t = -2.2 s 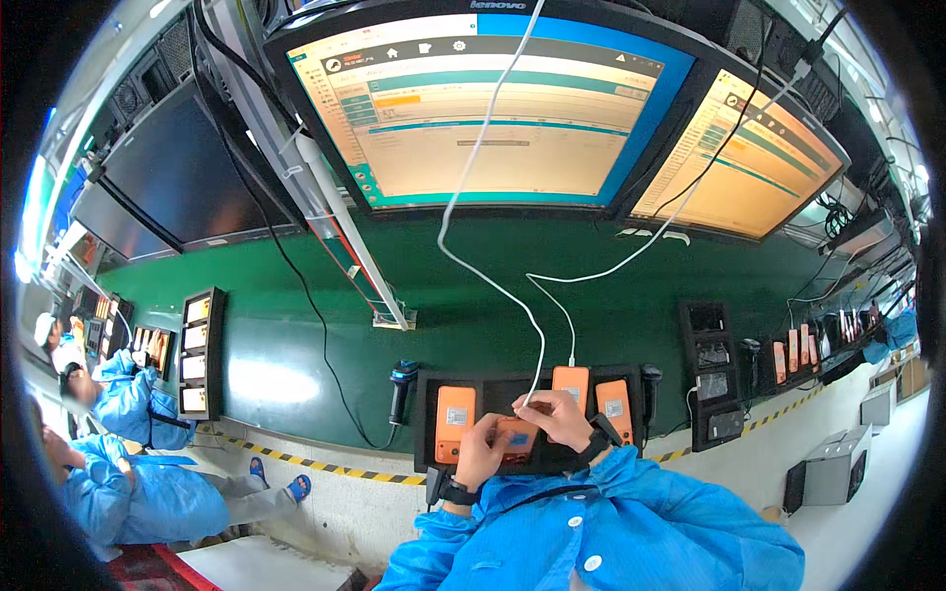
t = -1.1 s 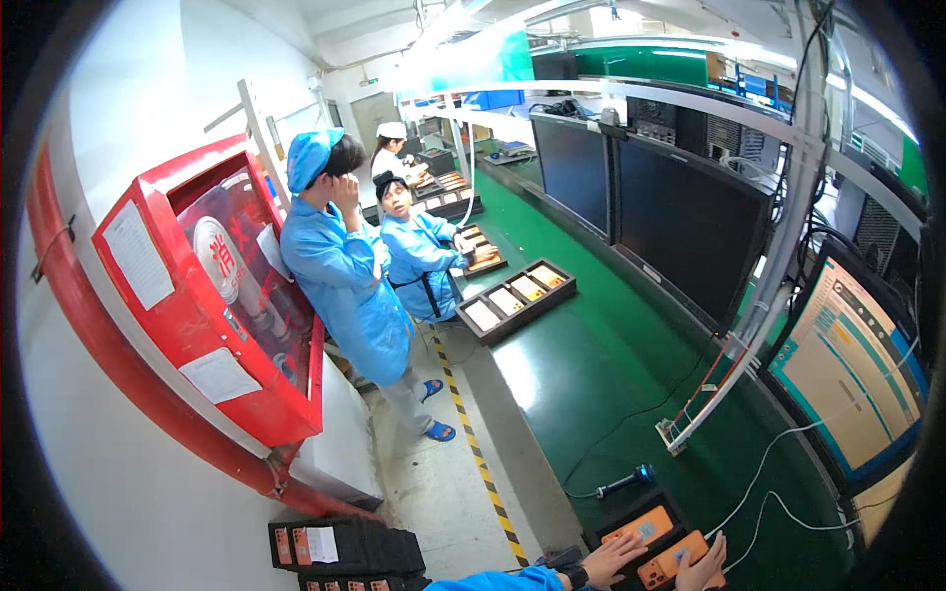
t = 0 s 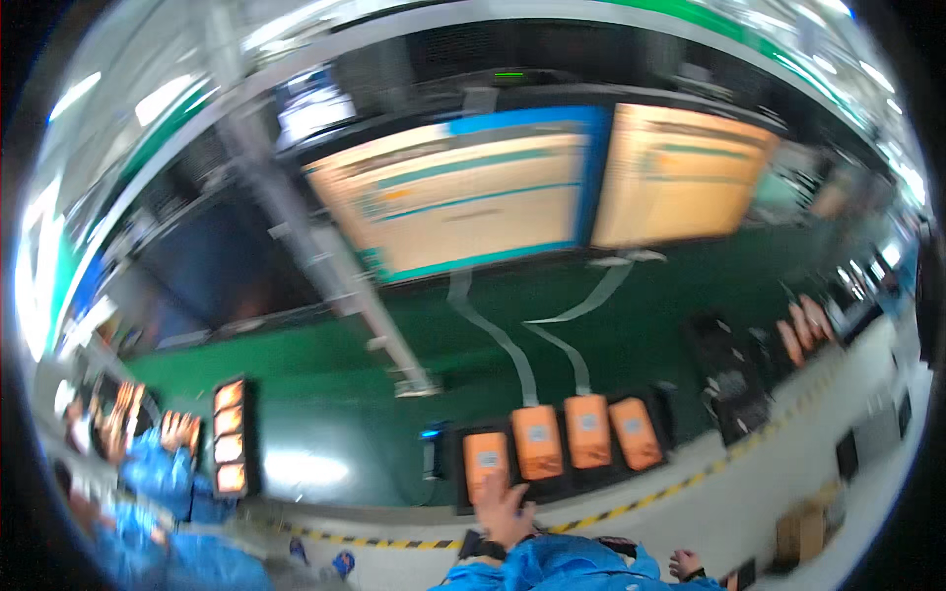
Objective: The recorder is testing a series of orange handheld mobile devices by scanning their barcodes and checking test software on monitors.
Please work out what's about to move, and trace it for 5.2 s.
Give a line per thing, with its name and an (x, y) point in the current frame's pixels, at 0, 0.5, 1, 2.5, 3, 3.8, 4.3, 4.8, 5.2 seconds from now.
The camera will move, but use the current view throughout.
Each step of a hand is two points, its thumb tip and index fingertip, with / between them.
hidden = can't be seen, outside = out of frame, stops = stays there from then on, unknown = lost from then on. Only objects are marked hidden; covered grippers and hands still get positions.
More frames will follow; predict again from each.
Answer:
white USB cable: hidden (793, 283) (793, 283) (793, 283) (784, 286) (797, 292) (791, 306) (794, 303) (785, 335)
left hand: (530, 506)/(525, 488) (612, 524)/(614, 519) (613, 527)/(602, 524) (792, 348)/(791, 356) (785, 325)/(780, 330) (790, 329)/(786, 333) (790, 354)/(784, 360) (791, 353)/(789, 359) (773, 372)/(770, 381)
right hand: (675, 552)/(673, 552) outside outside (823, 426)/(819, 429) (831, 375)/(826, 377) (807, 319)/(803, 318) (784, 321)/(781, 324) (790, 301)/(789, 310) (811, 314)/(809, 315)

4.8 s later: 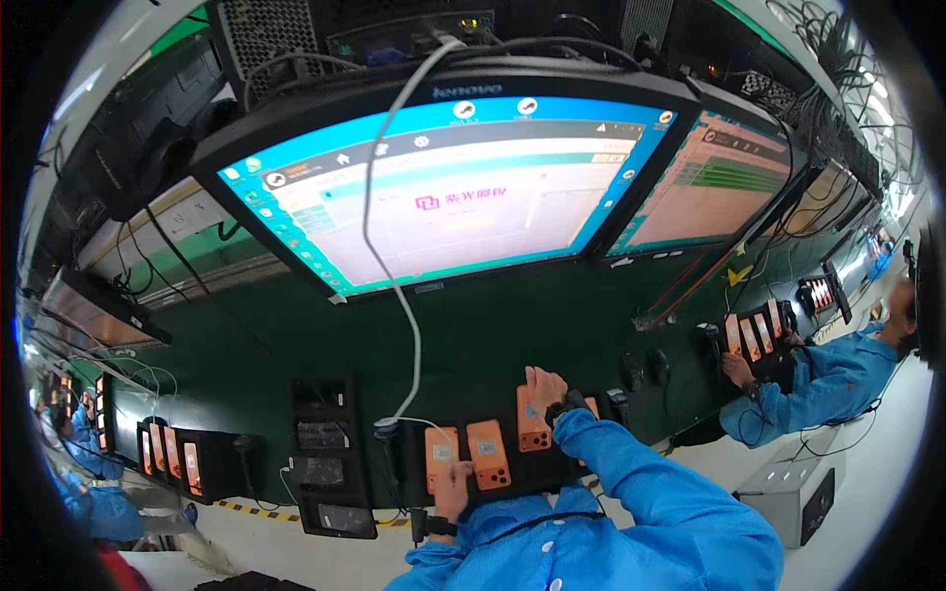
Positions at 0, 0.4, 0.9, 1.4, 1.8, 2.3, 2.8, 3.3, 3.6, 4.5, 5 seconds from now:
black tray of orange phones: (511, 440) (511, 440) (519, 432) (498, 327) (502, 302) stops
black barcode scanner: (389, 442) (389, 442) (389, 442) (389, 442) (389, 442) (389, 436) (436, 478) (423, 480) (432, 475) (393, 447) (393, 447)
white USB cable: (396, 418) (362, 459) (347, 456) (353, 381) (439, 382) (430, 398) (426, 398) (424, 394) (432, 388) (449, 389) (402, 389)
left hand: (461, 466)/(469, 468) (415, 480)/(412, 487) (411, 481)/(399, 493) (415, 383)/(406, 384) (484, 435)/(495, 444) (401, 449)/(382, 447) (449, 495)/(445, 495) (441, 494)/(438, 493) (445, 493)/(441, 493) (464, 445)/(431, 435) (480, 463)/(448, 448)
right hand: (528, 371)/(533, 380) (562, 407)/(562, 404) (613, 443)/(626, 446) (575, 332)/(585, 346) (500, 434)/(495, 436) (484, 453)/(479, 460) (462, 453)/(457, 457) (465, 445)/(460, 450) (469, 444)/(465, 445) (493, 441)/(489, 449) (468, 442)/(465, 441)

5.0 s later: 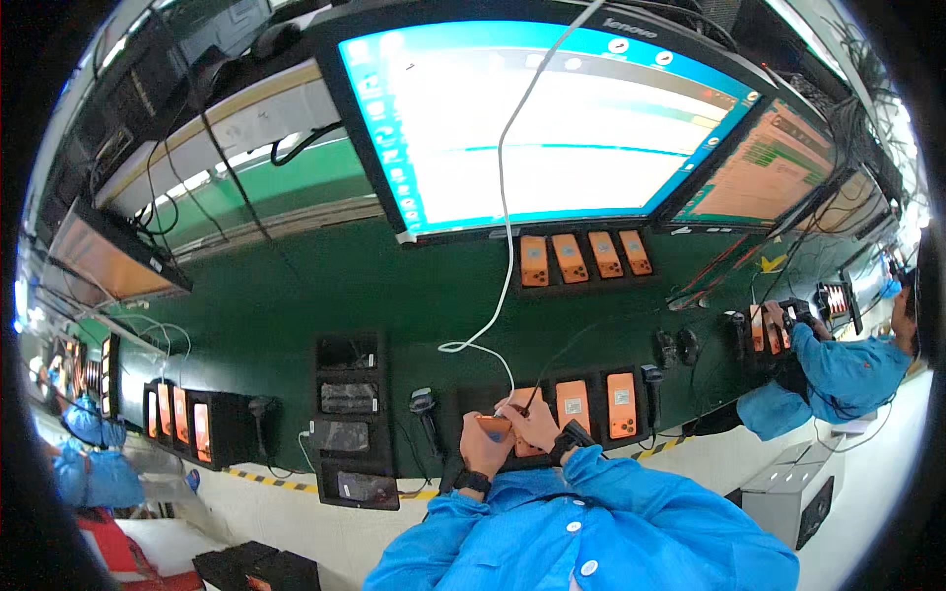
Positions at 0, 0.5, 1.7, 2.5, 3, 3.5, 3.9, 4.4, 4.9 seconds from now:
orange phone: (492, 428) (495, 438) (478, 412) stops
black barcode scanner: (652, 384) (652, 384) (652, 384) (647, 399) (644, 414) (649, 406) (640, 382) stops
white USB cable: (454, 346) (427, 380) (443, 334) stops
black USB cable: hidden hidden (799, 236) (764, 201) (805, 197) (806, 190) (756, 214) (776, 205) (807, 195)
left hand: (513, 433)/(481, 416) (514, 440)/(485, 427) (482, 400)/(452, 386) (517, 446)/(508, 433) (541, 451)/(536, 439) (536, 451)/(532, 441) (604, 423)/(598, 401) (604, 399)/(594, 392) (613, 418)/(612, 409)
right hand: (506, 409)/(502, 407) (501, 423)/(499, 419) (647, 433)/(641, 439) (631, 414)/(630, 421) (631, 429)/(632, 439) (639, 421)/(639, 432) (643, 396)/(638, 399) (646, 396)/(639, 399) (635, 400)/(632, 396)

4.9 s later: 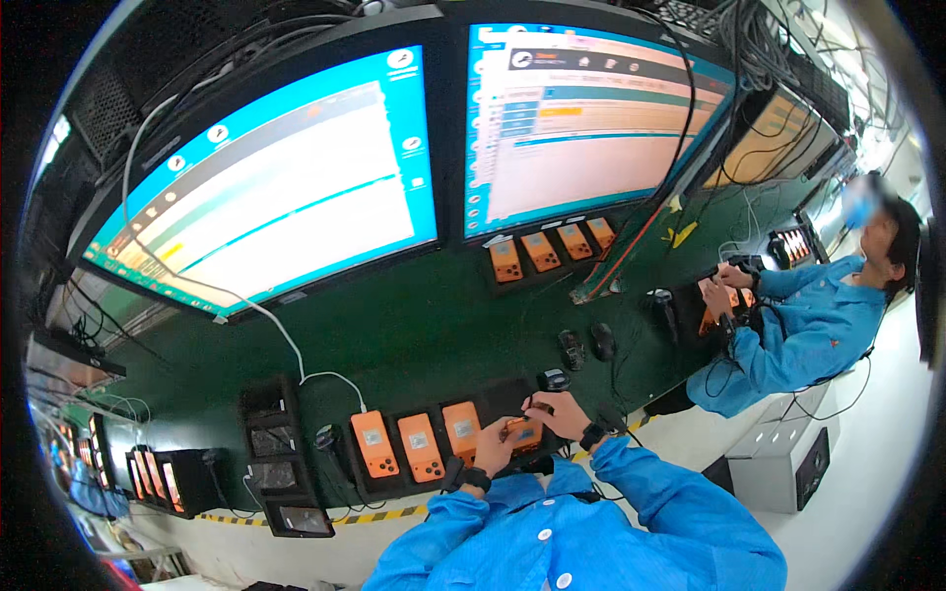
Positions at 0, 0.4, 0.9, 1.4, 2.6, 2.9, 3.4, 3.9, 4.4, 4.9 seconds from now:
orange phone: (522, 433) (524, 431) (520, 424) (514, 398) (515, 409) stops
black USB cable: (680, 140) (681, 137) (659, 146) stops
left hand: (518, 431)/(517, 420) (521, 434)/(521, 423) (496, 436)/(491, 419) (423, 484)/(415, 475) (453, 563)/(452, 559) (453, 561)/(451, 555) (453, 554)/(453, 549) (428, 543)/(430, 539) (452, 513)/(453, 508) (463, 493)/(463, 488)
right hand: (530, 413)/(528, 408) (527, 416)/(525, 411) (508, 412)/(511, 397) (501, 451)/(491, 423) (504, 486)/(493, 464) (496, 482)/(494, 464) (524, 470)/(527, 462) (590, 455)/(592, 450) (569, 272)/(593, 229) (584, 259)/(606, 206)

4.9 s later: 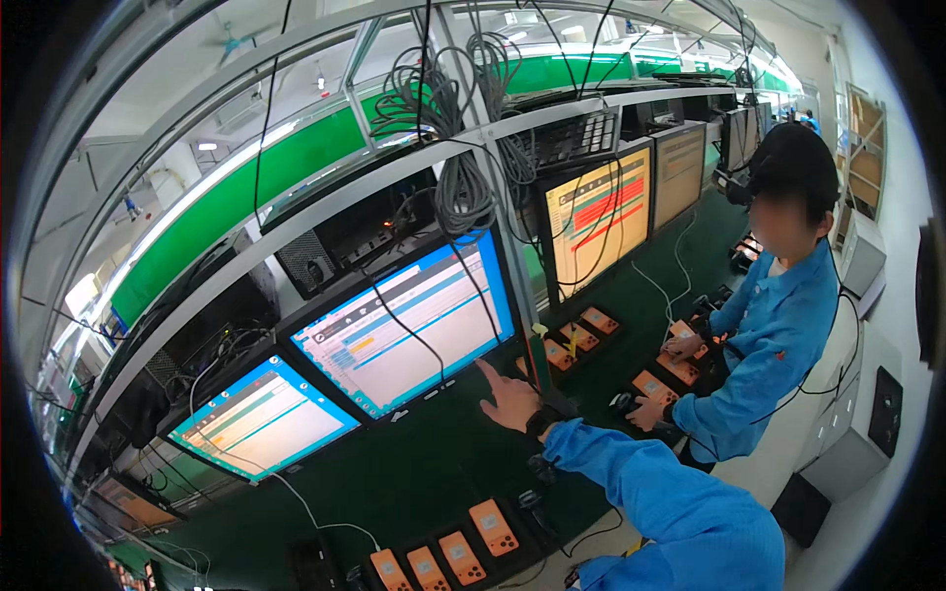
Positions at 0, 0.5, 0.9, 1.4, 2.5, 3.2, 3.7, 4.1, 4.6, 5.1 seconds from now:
left hand: outside (497, 575)/(500, 573) (499, 574)/(502, 572) outside outside outside outside outside (219, 586)/outside outside
right hand: (487, 402)/(485, 357) (612, 537)/(611, 533) (629, 546)/(632, 544) (575, 575)/(578, 573) outside outside outside outside (230, 588)/(236, 589) outside

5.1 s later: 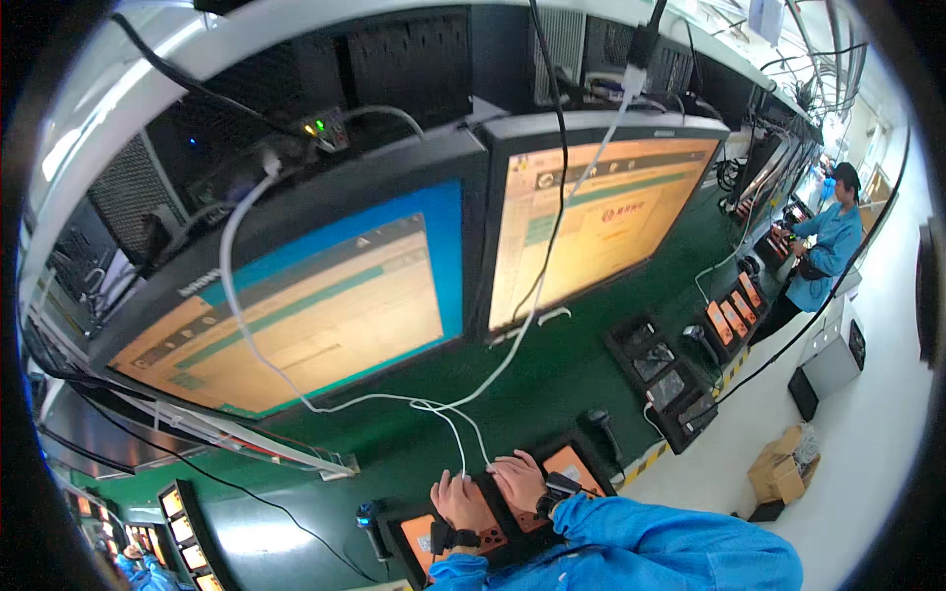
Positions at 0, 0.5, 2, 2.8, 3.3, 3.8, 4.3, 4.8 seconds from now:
orange phone: hidden hidden (568, 474) (568, 474) (568, 474) (568, 474) (573, 480) (581, 488)
black barcode scanner: (603, 428) (603, 428) hidden (598, 449) (598, 471) (599, 424) (592, 413) (592, 413)
white USB cable: (370, 397) (378, 403) (294, 502) (432, 394) (453, 390) (450, 389) (452, 401) (444, 427)
white USB cable: (423, 405) (424, 434) (538, 366) (542, 384) (542, 407) (553, 373) (523, 381) (475, 417)
left hand: (465, 478)/(462, 477) (470, 504)/(466, 495) (372, 433)/(364, 430) (514, 493)/(512, 495) (537, 468)/(533, 460) (543, 462)/(533, 457) (556, 481)/(541, 480) (566, 490)/(552, 491)
right hand: (498, 474)/(491, 468) (515, 481)/(509, 474) (542, 364)/(548, 356) (600, 455)/(603, 453) (601, 476)/(600, 471) (591, 429)/(597, 427) (588, 434)/(580, 444) (582, 473)/(576, 471)

